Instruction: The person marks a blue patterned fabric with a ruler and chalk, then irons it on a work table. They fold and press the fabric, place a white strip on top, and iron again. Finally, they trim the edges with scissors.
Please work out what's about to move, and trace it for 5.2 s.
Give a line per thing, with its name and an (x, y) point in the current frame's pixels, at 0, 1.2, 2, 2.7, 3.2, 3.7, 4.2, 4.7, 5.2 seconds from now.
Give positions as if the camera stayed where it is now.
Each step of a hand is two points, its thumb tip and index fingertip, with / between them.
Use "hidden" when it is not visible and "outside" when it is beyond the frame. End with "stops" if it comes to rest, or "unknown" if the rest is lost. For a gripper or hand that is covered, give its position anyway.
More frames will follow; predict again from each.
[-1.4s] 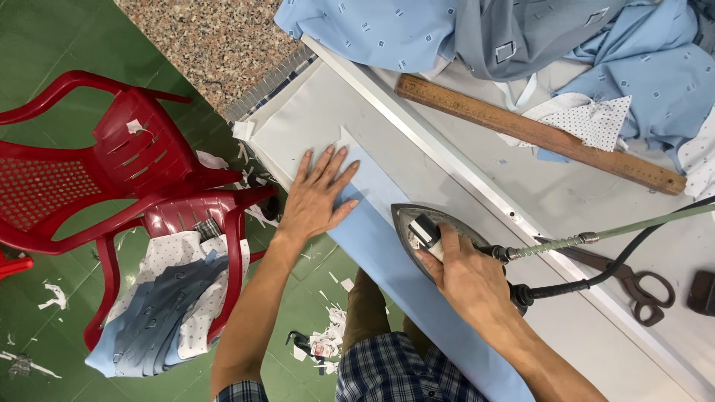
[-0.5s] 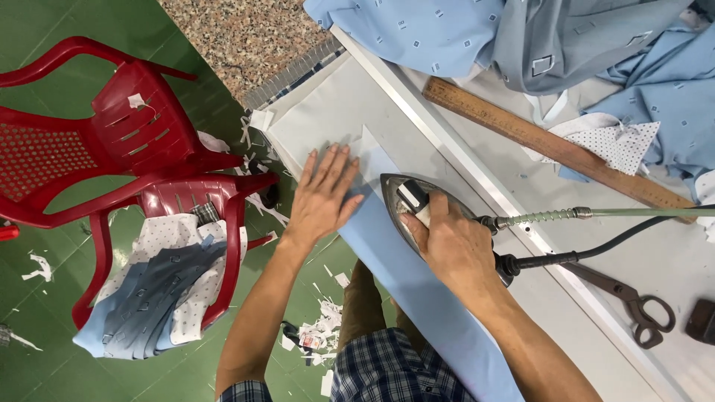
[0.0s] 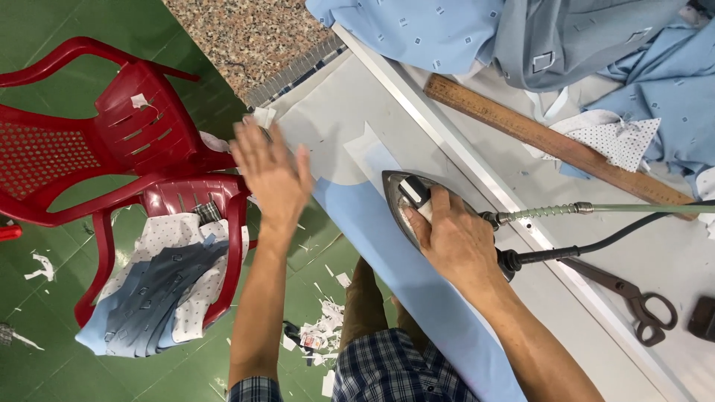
steam iron: (436, 217) (404, 182) (404, 182) (415, 186) (420, 207) (407, 185) (402, 181) (405, 182) (492, 311)
dark rectangular pressing block: (704, 318) (704, 318) outside (463, 286) (472, 272) (481, 283) (475, 280) (320, 229) (385, 204)
left hand: (305, 147)/(277, 122) (508, 360)/(506, 345) outside (481, 340)/(494, 303) (491, 323)/(503, 287) (490, 326)/(503, 288) (489, 321)/(507, 292) (323, 263)/(319, 229) (404, 251)/(433, 231)
right hand: (408, 213)/(437, 197) (507, 252)/(500, 224) outside (390, 174)/(406, 159) (389, 202)/(421, 189) (377, 172)/(410, 168) (373, 163)/(405, 158) (376, 171)/(402, 166) (468, 317)/(492, 310)

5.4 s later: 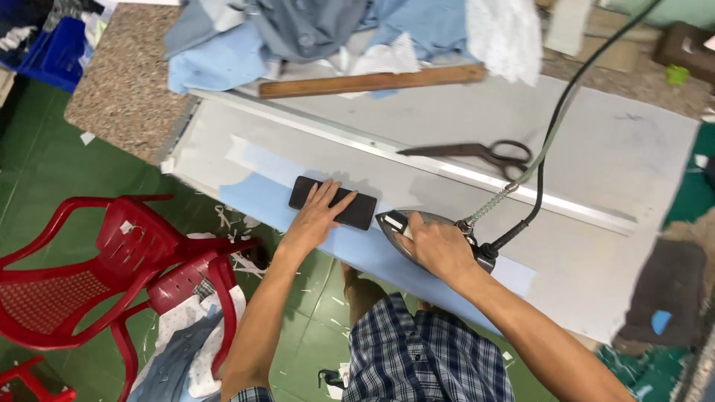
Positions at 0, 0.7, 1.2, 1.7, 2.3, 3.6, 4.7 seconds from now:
steam iron: (429, 238) (483, 259) (309, 185) (252, 162) (249, 152) (504, 271) (506, 274)
dark rectangular pressing block: (333, 202) (359, 207) (212, 131) (188, 127) (194, 128) (389, 228) (377, 226)
left hand: (339, 223)/(357, 194) (365, 232)/(384, 202) (222, 149)/(207, 124) (201, 140)/(183, 117) (205, 141)/(189, 117) (386, 248)/(414, 219) (375, 248)/(401, 215)
right hand: (398, 240)/(419, 234) (458, 262)/(477, 254) (280, 176)/(303, 170) (232, 140)/(258, 151) (233, 132)/(253, 142) (473, 274)/(490, 267) (471, 276)/(490, 270)

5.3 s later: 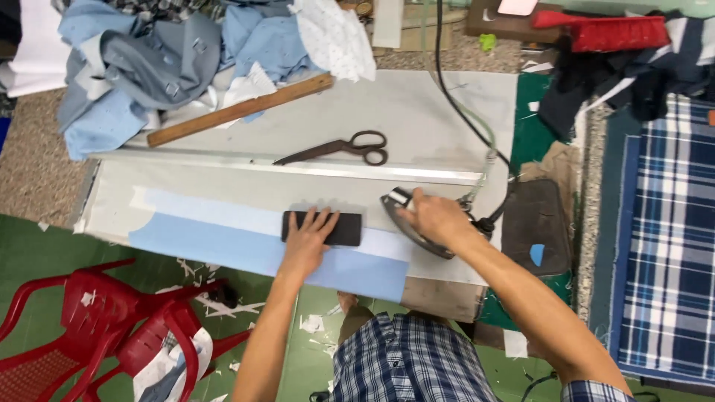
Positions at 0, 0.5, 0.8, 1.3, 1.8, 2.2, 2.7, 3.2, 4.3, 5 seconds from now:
steam iron: (425, 222) (452, 219) (446, 212) (433, 194) (439, 195) (449, 191) stops
light blue patterned fabric piece with white strip: (270, 243) (270, 243) (270, 243) (270, 243) (270, 243) (270, 243) (270, 243) (270, 243) (253, 241) (264, 242)
dark rectangular pressing block: (322, 228) (359, 172) (365, 167) (357, 170) stops
large tailor's scissors: (340, 146) (340, 146) (340, 146) (339, 126) (284, 129) (298, 271) (194, 246) (126, 263) (153, 281) (235, 168)
left hand: (327, 247)/(339, 213) (367, 189)/(370, 155) (357, 152)/(353, 147) (335, 130)/(328, 119) (288, 143)/(277, 124) (296, 279)/(301, 258) (145, 220)/(150, 219) (128, 210)/(131, 190) (141, 194)/(135, 182) (149, 220)/(145, 223)
right hand: (397, 213)/(418, 209) (434, 204)/(451, 203) (427, 197)/(445, 198) (410, 166)/(433, 159) (434, 223)/(444, 185) (347, 319)/(311, 275) (183, 276)/(202, 263) (114, 284)/(124, 291) (136, 307)/(154, 311) (221, 199)/(253, 189)

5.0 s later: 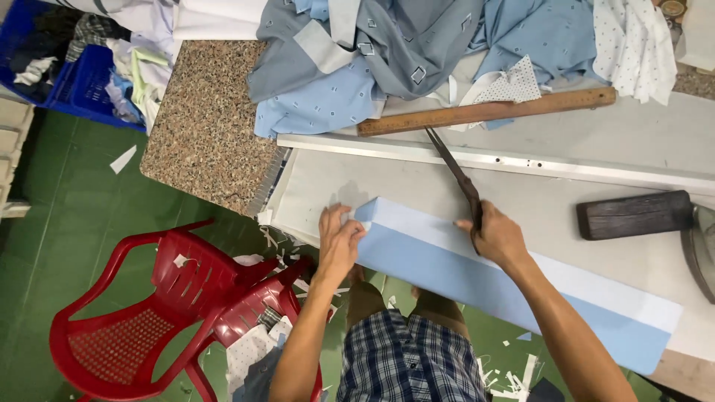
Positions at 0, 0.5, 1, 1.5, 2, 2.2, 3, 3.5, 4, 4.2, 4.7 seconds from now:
light blue patterned fabric piece with white strip: (503, 281) (522, 294) (579, 326) outside (453, 294) (446, 254) (432, 250) (432, 250) (432, 250) (432, 250) (453, 244)
large tailor's scissors: (465, 183) (474, 164) (474, 164) (474, 164) (474, 164) (474, 164) (560, 267) (599, 364) (585, 341) (609, 364) (593, 380)
left hand: (364, 232)/(358, 235) (456, 285)/(453, 285) (547, 391)/(564, 358) (521, 389)/(510, 373) (350, 209)/(343, 203) (356, 180)/(352, 176) (516, 273)/(504, 235) (570, 295)/(569, 258) (571, 295)/(571, 258) (570, 294)/(570, 260) (557, 282)/(562, 247)
right hand: (458, 223)/(482, 212) (471, 213)/(480, 208) (502, 365)/(502, 379) outside (591, 312)/(587, 308) (577, 252)/(576, 248) (550, 315)/(561, 288) outside/(565, 385) (575, 372)/(559, 375) (589, 388)/(567, 379) outside/(547, 394)

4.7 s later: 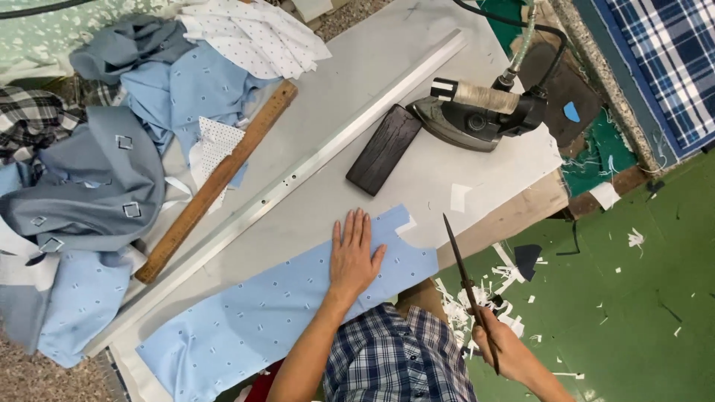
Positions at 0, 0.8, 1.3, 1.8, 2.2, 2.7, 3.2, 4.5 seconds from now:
light blue patterned fabric piece with white strip: (285, 301) (321, 300) (357, 332) (357, 332) (357, 332) (357, 332) (305, 303) (313, 296)
large tailor's scissors: (468, 286) (455, 100) (496, 178) (480, 182) (475, 215) (473, 213) (527, 204) (443, 302)
left hand: (385, 245)/(367, 215) (430, 235)/(391, 230) (485, 220)/(465, 222) (456, 227)/(433, 237) (441, 233)/(432, 241) (441, 233)/(433, 241) (444, 257)/(415, 253) (402, 268)/(398, 273)
right hand: (474, 327)/(461, 318) (505, 88)/(488, 76) (539, 168)/(533, 170) (515, 164)/(521, 161) (513, 203)/(512, 210) (512, 205)/(511, 205) (558, 199)/(560, 218) (452, 344)/(453, 353)

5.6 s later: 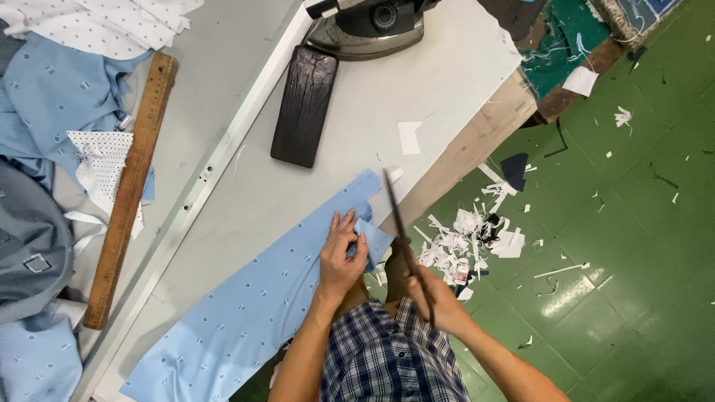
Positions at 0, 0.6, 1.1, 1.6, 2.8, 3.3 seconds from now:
steam iron: (371, 22) (371, 22) (371, 22) (371, 22) (371, 22) outside
light blue patterned fabric piece with white strip: (263, 301) (256, 317) (266, 311) (287, 295) (295, 288) (295, 288)
large tailor's scissors: (404, 246) (347, 116) (198, 110) (193, 116) stops
left hand: (362, 236)/(360, 242) (361, 199)/(350, 192) (353, 275)/(333, 274) (273, 343)/(244, 350) (223, 342)/(190, 349) (353, 160)/(307, 172)
right hand: (409, 282)/(399, 284) (390, 159)/(381, 119) (250, 113)/(222, 107) (420, 258)/(384, 231) (441, 83)/(431, 61) outside

